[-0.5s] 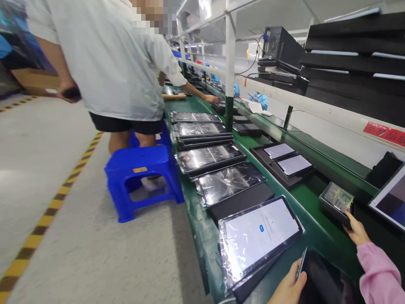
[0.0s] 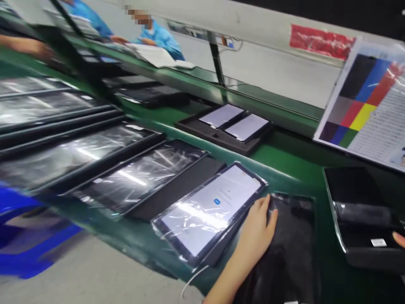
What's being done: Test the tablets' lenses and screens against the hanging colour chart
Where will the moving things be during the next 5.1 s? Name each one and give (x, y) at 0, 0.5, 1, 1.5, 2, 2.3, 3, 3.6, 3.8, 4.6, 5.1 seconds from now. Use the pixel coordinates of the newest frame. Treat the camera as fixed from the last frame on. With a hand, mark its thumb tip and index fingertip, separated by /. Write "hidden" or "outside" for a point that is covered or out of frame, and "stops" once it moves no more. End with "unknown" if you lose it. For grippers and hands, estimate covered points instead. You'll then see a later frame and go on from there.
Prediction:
black tablet with two white stickers: (283, 252) (288, 251) (295, 246) stops
black tablet with one white sticker: (362, 215) (346, 289) (349, 289) (356, 287) (365, 269) stops
left hand: (273, 209)/(271, 195) (312, 203)/(312, 192) (326, 250)/(319, 238) (341, 276)/(318, 241) outside/(327, 257) (350, 282)/(333, 244) (271, 267)/(277, 292) (260, 255)/(272, 252) (269, 246)/(277, 239) (272, 219)/(279, 206) (272, 257)/(284, 248)
right hand: (394, 233)/(387, 223) outside/(390, 295) (362, 235)/(358, 225) (368, 237)/(361, 230) (390, 282)/(387, 262) (369, 266)/(386, 247) (393, 278)/(390, 259) (354, 269)/(345, 254) (350, 271)/(342, 259) outside/(371, 292) outside

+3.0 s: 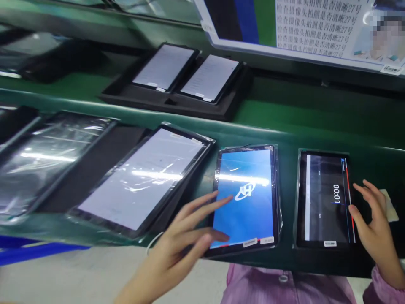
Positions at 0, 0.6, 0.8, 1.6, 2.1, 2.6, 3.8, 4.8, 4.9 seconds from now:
left hand: (208, 230)/(226, 243) (200, 219)/(219, 211) (210, 209)/(227, 197) (206, 182)/(222, 166) (215, 218)/(235, 204) (219, 170)/(228, 162) (226, 162)/(221, 149) (226, 160)/(222, 149) (227, 159)/(225, 148)
right hand: (351, 204)/(353, 188) (312, 205)/(305, 194) (308, 208)/(304, 198) (337, 229)/(326, 220) (327, 242)/(316, 233) (348, 242)/(338, 233) (347, 228)/(339, 220) (333, 240)/(323, 234) (335, 239)/(326, 233)

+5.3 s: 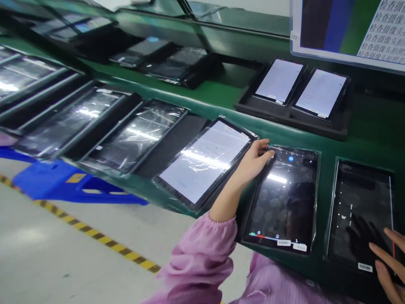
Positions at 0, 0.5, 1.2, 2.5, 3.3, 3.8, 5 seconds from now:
black tablet with one white sticker: (361, 218) (361, 218) (361, 218) (361, 218) (356, 214) (362, 217) (375, 218)
left hand: (272, 151)/(269, 143) (266, 140)/(266, 145) (265, 138)/(271, 143) (249, 151)/(254, 151) (338, 227)/(342, 209) (350, 182)/(357, 169) (332, 226)/(344, 215)
right hand: (378, 254)/(371, 246) (371, 237)/(360, 228) (343, 208)/(336, 194) (358, 179)/(351, 170) (394, 169)/(387, 175) outside/(399, 172) outside

